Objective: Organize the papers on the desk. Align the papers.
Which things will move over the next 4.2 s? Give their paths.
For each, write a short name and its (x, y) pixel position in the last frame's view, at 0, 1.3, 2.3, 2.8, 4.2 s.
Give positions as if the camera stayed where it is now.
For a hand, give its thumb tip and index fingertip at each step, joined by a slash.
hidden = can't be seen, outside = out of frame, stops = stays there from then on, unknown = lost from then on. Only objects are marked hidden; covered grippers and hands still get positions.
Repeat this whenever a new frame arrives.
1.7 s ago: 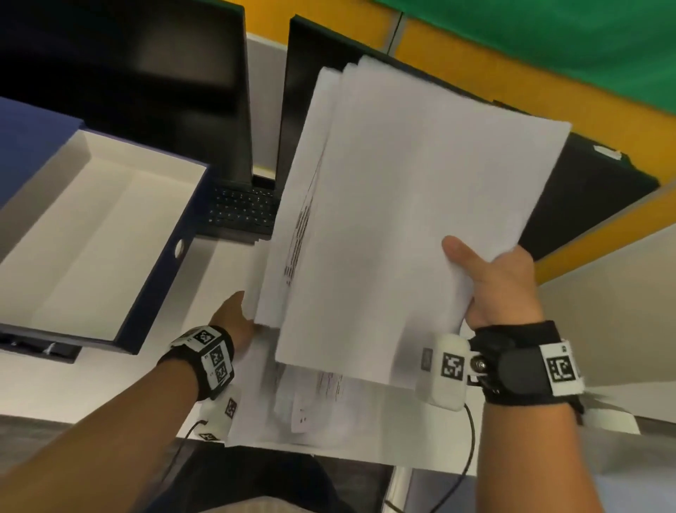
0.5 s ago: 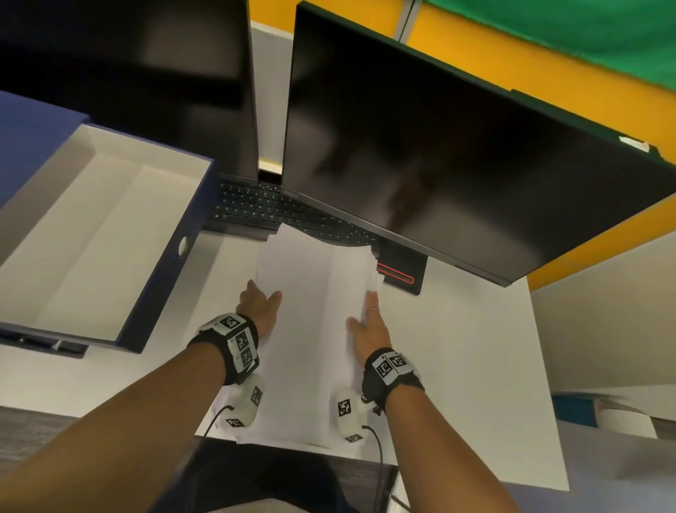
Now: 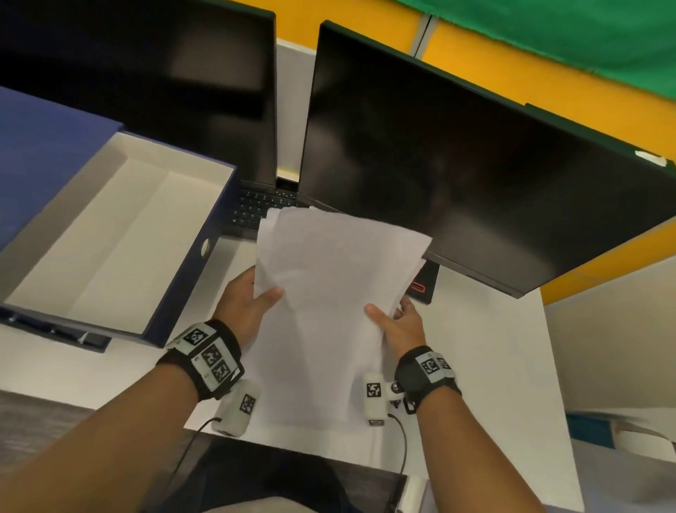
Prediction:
stack of white papers: (322, 317) (371, 253) (377, 255) (379, 268) (390, 237)
left hand: (280, 290)/(285, 273) (321, 162)/(296, 148) (345, 221)/(309, 166) (344, 257)/(332, 217) (334, 196)/(330, 174)
right hand: (367, 307)/(385, 293) (455, 234)/(453, 224) (421, 251)/(481, 219) (454, 236)/(473, 225) (449, 231)/(474, 223)

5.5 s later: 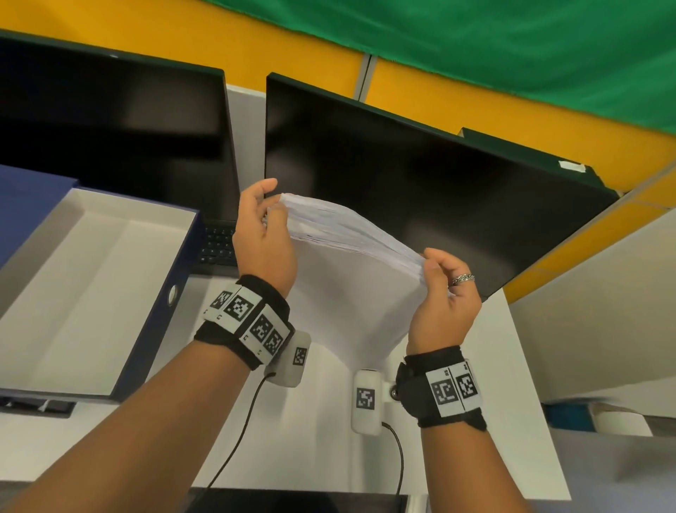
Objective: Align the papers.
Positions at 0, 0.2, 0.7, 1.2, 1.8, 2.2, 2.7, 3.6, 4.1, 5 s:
stack of white papers: (351, 280) (350, 282) (352, 280) (354, 281) (354, 279) (355, 278) (352, 282) (345, 290) (357, 269) (360, 293)
left hand: (275, 205)/(272, 182) (305, 198)/(286, 177) (287, 205)/(281, 181) (317, 215)/(315, 215) (303, 202)/(307, 200) (303, 210)/(302, 212) (319, 235)/(304, 211) (311, 274)/(291, 247) (333, 241)/(327, 241) (324, 261)/(290, 211)
right hand: (431, 259)/(430, 251) (422, 257)/(427, 248) (429, 259)/(442, 250) (429, 257)/(439, 250) (432, 257)/(439, 247) (432, 256)/(436, 249) (401, 264)/(419, 252) (387, 285)/(400, 276) (403, 263)/(465, 228) (415, 291)/(431, 275)

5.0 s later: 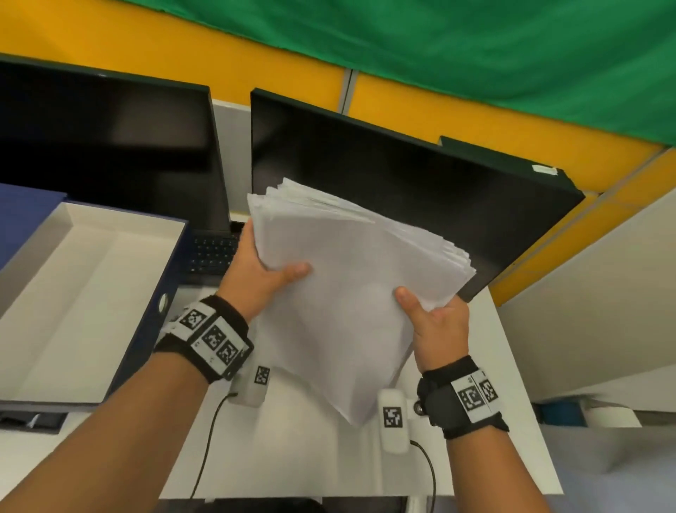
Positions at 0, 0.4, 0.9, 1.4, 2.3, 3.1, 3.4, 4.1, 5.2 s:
stack of white papers: (346, 294) (348, 271) (342, 289) (352, 285) (357, 291) (341, 299) (329, 292) (332, 287) (342, 288)
left hand: (311, 264)/(277, 218) (288, 247)/(284, 224) (266, 229)/(289, 224) (330, 294)/(280, 208) (322, 252)/(317, 235) (303, 288)/(283, 258) (267, 242)/(275, 236) (266, 233)/(283, 223) (306, 253)/(289, 223)
right hand: (399, 290)/(413, 274) (400, 287)/(417, 271) (409, 267)/(419, 252) (425, 258)/(423, 253) (422, 259)/(447, 248) (376, 291)/(402, 267) (404, 261)/(403, 257) (418, 260)/(408, 256) (377, 287)/(419, 251)

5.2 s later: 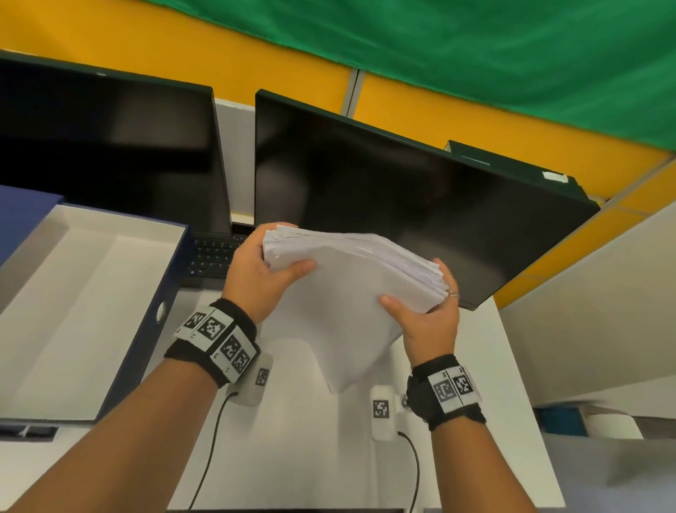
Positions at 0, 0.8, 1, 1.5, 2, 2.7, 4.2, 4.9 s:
stack of white papers: (346, 299) (346, 295) (348, 296) (351, 337) (330, 371) (345, 329) (342, 324) (344, 330)
left hand: (310, 263)/(293, 231) (332, 249)/(281, 175) (383, 264)/(369, 240) (286, 286)/(285, 291) (263, 332)/(246, 327) (279, 302)/(265, 279) (278, 278)/(282, 270) (295, 303)/(300, 279)
right hand: (383, 299)/(427, 262) (387, 281)/(403, 262) (377, 261)/(385, 253) (403, 345)/(423, 337) (397, 362)/(395, 359) (409, 341)/(434, 325) (420, 327)/(424, 323) (401, 328)/(414, 305)

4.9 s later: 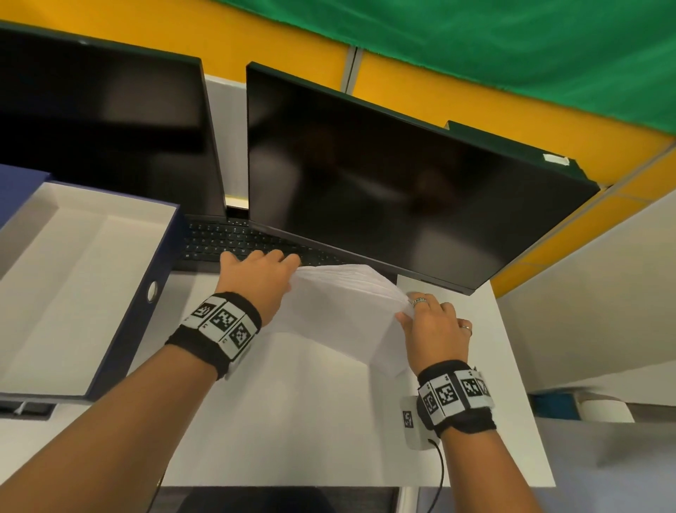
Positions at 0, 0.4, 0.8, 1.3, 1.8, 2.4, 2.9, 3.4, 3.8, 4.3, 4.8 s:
stack of white papers: (338, 312) (332, 317) (326, 317) (336, 320) (341, 310) (363, 260) (350, 283) (346, 283) (353, 287) (357, 283) (359, 290)
left hand: (289, 285)/(294, 261) (295, 277)/(291, 269) (268, 281)/(268, 281) (286, 286)/(288, 271) (345, 283)/(339, 275) (301, 267)/(291, 244) (276, 219)/(289, 202) (285, 248)/(280, 208) (307, 255)/(310, 228) (311, 239)/(305, 222) (323, 272)/(316, 242)
right hand: (396, 311)/(410, 288) (395, 324)/(406, 305) (392, 322)/(407, 304) (395, 317)/(409, 309) (395, 286)/(402, 274) (387, 287)/(407, 274) (428, 253)/(427, 242) (383, 287)/(407, 268) (400, 268)/(416, 248) (430, 257)/(429, 253) (395, 285)/(417, 268)

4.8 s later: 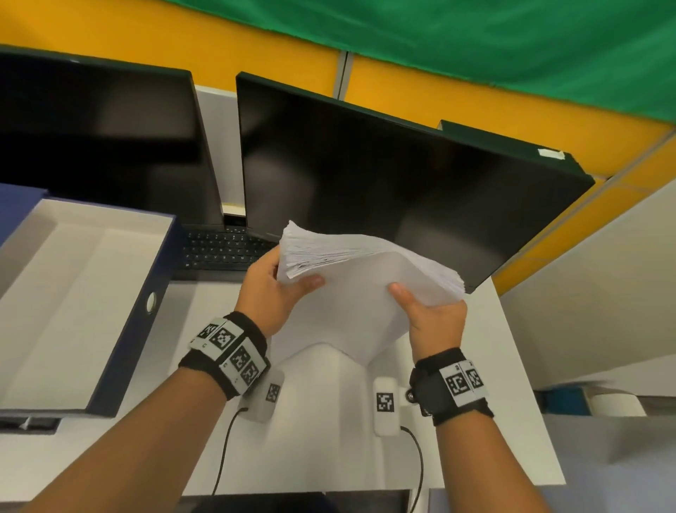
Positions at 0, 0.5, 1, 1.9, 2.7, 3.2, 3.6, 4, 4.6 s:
stack of white papers: (357, 293) (347, 286) (354, 303) (311, 361) (337, 315) (337, 315) (340, 314) (332, 310) (335, 321)
left hand: (321, 277)/(312, 247) (335, 261)/(319, 200) (282, 265)/(273, 243) (249, 331)/(221, 324) (265, 311)/(256, 285) (265, 283)/(271, 266) (269, 281)/(274, 265) (291, 301)/(281, 253) (287, 295)/(283, 280)
right hand: (392, 287)/(414, 269) (359, 271)/(378, 272) (414, 309)/(437, 287) (378, 352)/(397, 342) (402, 326)/(424, 309) (421, 303)/(419, 297) (428, 300)/(430, 294) (378, 324)/(400, 277) (398, 319)/(407, 308)

